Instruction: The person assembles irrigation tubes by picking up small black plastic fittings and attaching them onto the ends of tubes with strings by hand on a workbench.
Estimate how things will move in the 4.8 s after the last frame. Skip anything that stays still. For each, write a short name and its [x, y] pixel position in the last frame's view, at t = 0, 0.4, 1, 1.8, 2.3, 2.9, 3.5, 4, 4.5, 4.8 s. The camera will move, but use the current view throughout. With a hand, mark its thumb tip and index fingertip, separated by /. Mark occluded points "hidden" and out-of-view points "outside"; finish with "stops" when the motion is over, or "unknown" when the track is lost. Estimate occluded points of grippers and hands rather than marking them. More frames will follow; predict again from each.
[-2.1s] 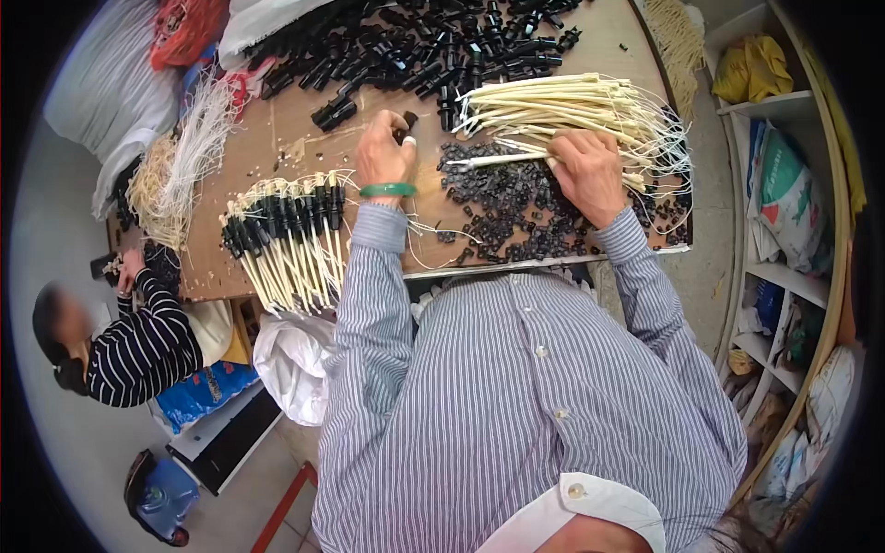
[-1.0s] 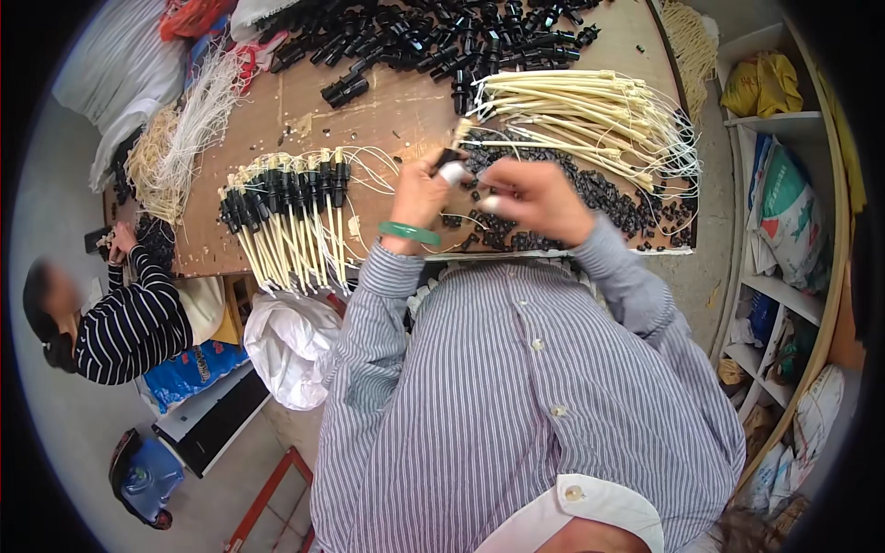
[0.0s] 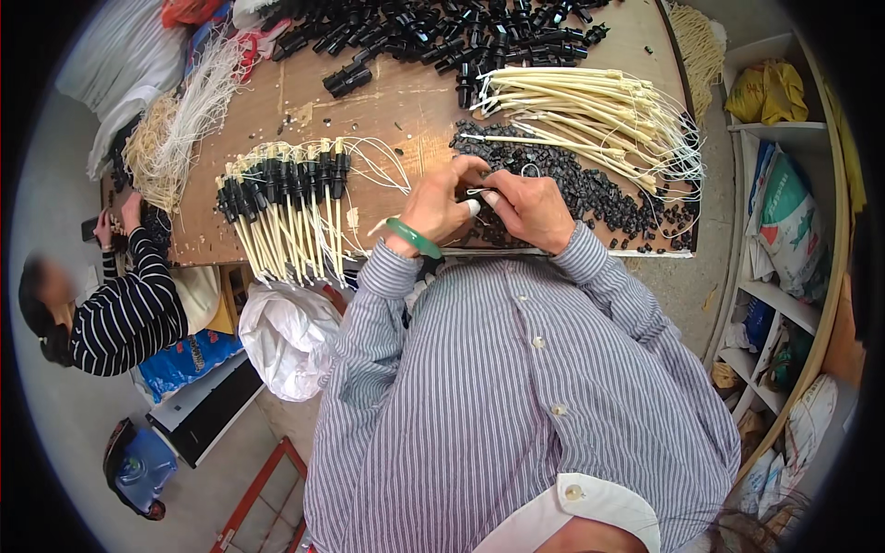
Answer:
cream tube with string: [436, 205] [442, 216] [443, 206] [420, 196] [424, 208] [439, 207] [343, 210] [354, 196] hidden hidden
black plastic fitting: [473, 194] [484, 197] [491, 191] [474, 177] [476, 183] [487, 180] [384, 165] hidden hidden hidden
left hand: [472, 199]/[483, 169] [467, 171]/[469, 158] [443, 143]/[456, 131] [482, 174]/[488, 152] [466, 169]/[467, 154] [482, 196]/[494, 173] [382, 165]/[379, 152] [406, 152]/[402, 113] [394, 176]/[400, 137] [405, 157]/[405, 120]
right hand: [488, 198]/[488, 190] [496, 191]/[491, 185] [509, 179]/[502, 176] [495, 173]/[494, 170] [494, 181]/[490, 180] [521, 180]/[508, 164] [494, 174]/[497, 139] unknown

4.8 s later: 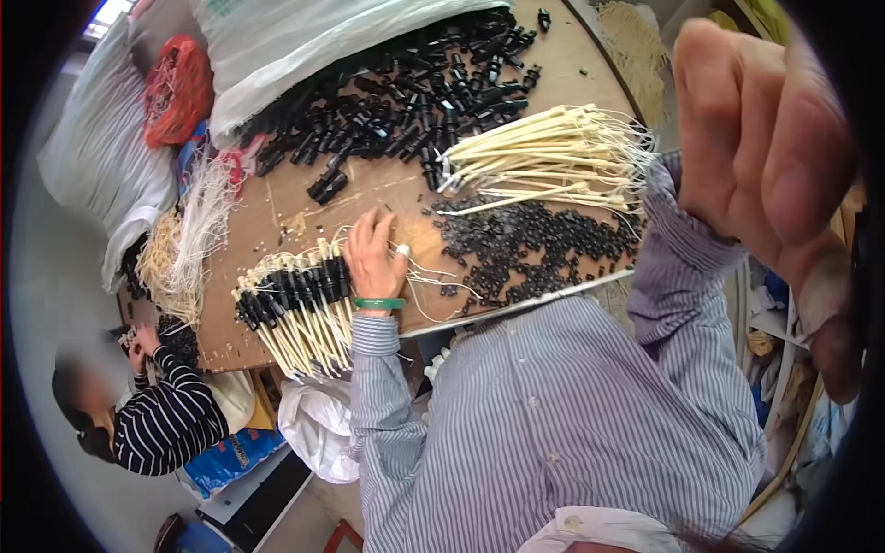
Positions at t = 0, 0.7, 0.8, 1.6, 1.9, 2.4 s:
cream tube with string: [514, 202] [514, 202] [514, 202] [493, 203] stops
black plastic fitting: [431, 170] [432, 178] [424, 184] [421, 228] [413, 223] [431, 219]
left hand: [399, 249]/[390, 216] [409, 184]/[426, 161] [420, 194]/[426, 174] [419, 235]/[424, 210] [411, 230]/[417, 201] [422, 229]/[426, 199]
right hand: [729, 210]/[753, 28] [741, 249]/outside [555, 190]/[545, 170] [520, 214]/[517, 194] [784, 268]/[795, 196] [814, 277]/[817, 262]

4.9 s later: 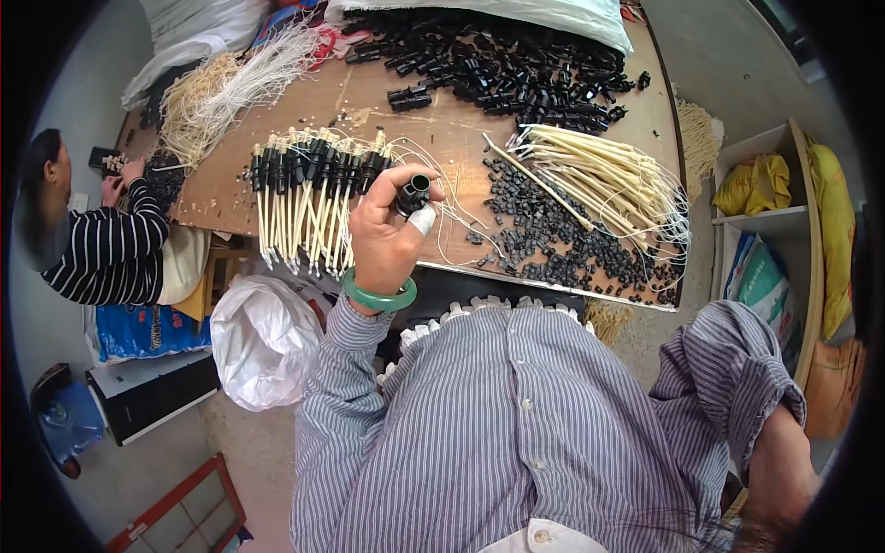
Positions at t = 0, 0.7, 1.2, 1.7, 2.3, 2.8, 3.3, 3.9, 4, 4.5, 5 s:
cream tube with string: [541, 184] [541, 184] [541, 184] [529, 195] [527, 183] [536, 201] [472, 207] [466, 208] [466, 207] [468, 211] [468, 226]
black plastic fitting: [413, 195] [459, 187] [441, 191] [472, 170] [461, 152] [476, 171] [493, 192] [499, 209] [500, 208] [499, 211] [504, 217]
left hand: [425, 209]/[429, 173] [467, 204]/[476, 172] [434, 199]/[443, 180] [467, 180]/[480, 160] [449, 160]/[465, 141] [507, 183]/[520, 185] [504, 200]/[505, 189] [480, 214]/[501, 190] [483, 215]/[505, 190] [495, 211]/[503, 198] [469, 177]/[477, 164]

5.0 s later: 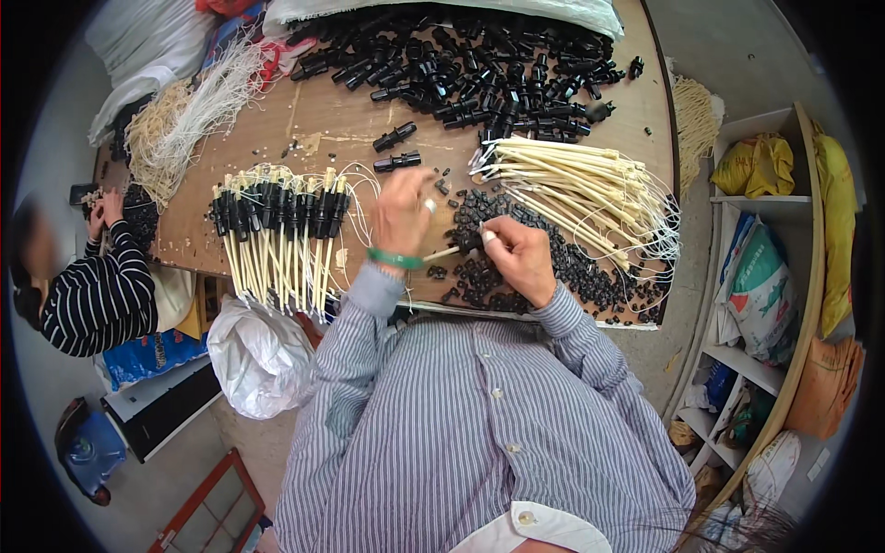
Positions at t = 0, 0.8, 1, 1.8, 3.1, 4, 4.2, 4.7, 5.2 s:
cream tube with string: [431, 257] [423, 231] [423, 241] [409, 245] hidden hidden hidden hidden hidden
cream tube with string: hidden hidden hidden hidden [496, 220] [488, 233] [437, 243] [421, 239] [421, 245]
black plastic fitting: [397, 162] [397, 162] [397, 162] [397, 162] [431, 191] [446, 214] [445, 216] [442, 220] [464, 233]
left hand: [433, 198]/[439, 184] [476, 220]/[480, 201] [473, 227]/[480, 209] [464, 244]/[474, 217] [422, 195]/[434, 177] [445, 200]/[461, 202] [491, 236]/[505, 223] [459, 235]/[460, 215] [443, 243]/[461, 216]
right hand: [487, 237]/[485, 233] [489, 223]/[481, 219] [488, 226]/[485, 223] [488, 234]/[491, 224] [516, 230]/[510, 216] [523, 238]/[526, 212] [516, 230]/[518, 220] [474, 250]/[475, 238] [483, 239]/[481, 232]

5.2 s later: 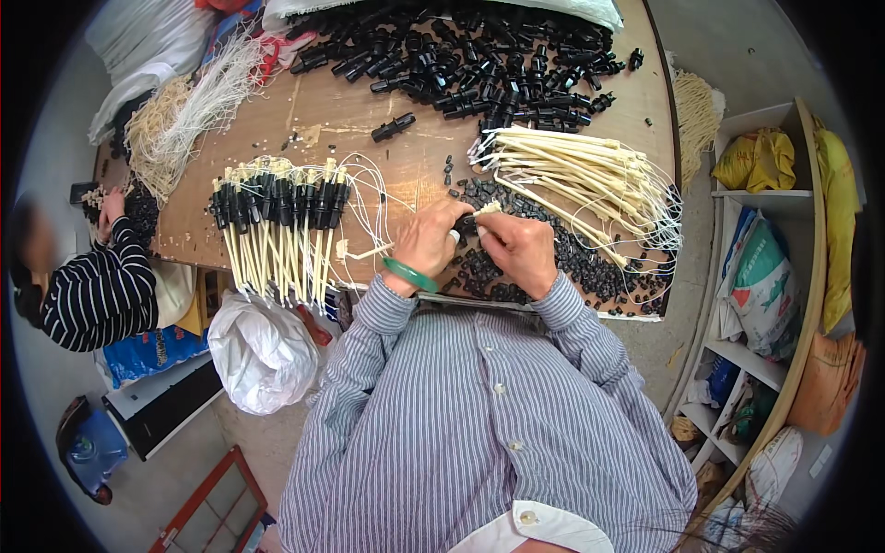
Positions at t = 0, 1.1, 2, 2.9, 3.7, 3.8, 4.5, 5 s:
left hand: [444, 233]/[462, 206] [443, 180]/[442, 165] [464, 216]/[471, 203] [471, 246]/[487, 222] [460, 228]/[469, 223] [457, 225]/[464, 221] [467, 232]/[479, 215] [458, 236]/[467, 209]
right hand: [485, 228]/[482, 221] [493, 224]/[491, 217] [484, 222]/[485, 214] [508, 221]/[498, 209] [487, 237]/[492, 228] [487, 236]/[492, 230] [490, 235]/[496, 234] [495, 240]/[483, 224]

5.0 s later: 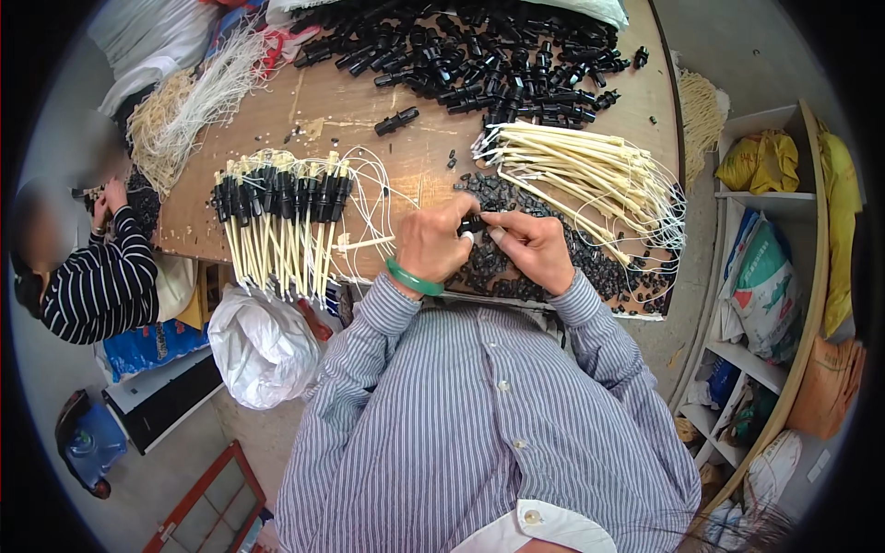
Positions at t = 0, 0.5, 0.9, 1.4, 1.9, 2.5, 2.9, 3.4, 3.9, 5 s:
cream tube with string: [412, 235] [398, 238] [330, 237] [342, 238] hidden hidden hidden hidden hidden hidden
black plastic fitting: [472, 223] [456, 216] [347, 195] [369, 217] hidden hidden hidden hidden hidden hidden
black plastic fitting: [397, 122] [397, 122] [397, 122] [397, 122] [397, 122] [397, 122] [397, 122] [406, 128] hidden [450, 205]
cream tube with string: hidden hidden hidden hidden hidden hidden hidden hidden [532, 164] [430, 220]
left hand: [460, 232]/[469, 205] [439, 224]/[448, 205] [347, 213]/[313, 178] [338, 229]/[330, 190] [228, 227]/[218, 206] [243, 209]/[208, 192] [260, 193]/[225, 166] [389, 147]/[411, 131] [461, 211]/[480, 188] [462, 217]/[461, 198]
right hand: [497, 235]/[485, 219] [479, 217]/[485, 200] [438, 278]/[431, 255] [436, 284]/[435, 271] [416, 283]/[410, 267] [406, 288]/[401, 274] [425, 276]/[422, 259] [571, 207]/[573, 198] [572, 189]/[575, 186] [474, 241]/[476, 223]

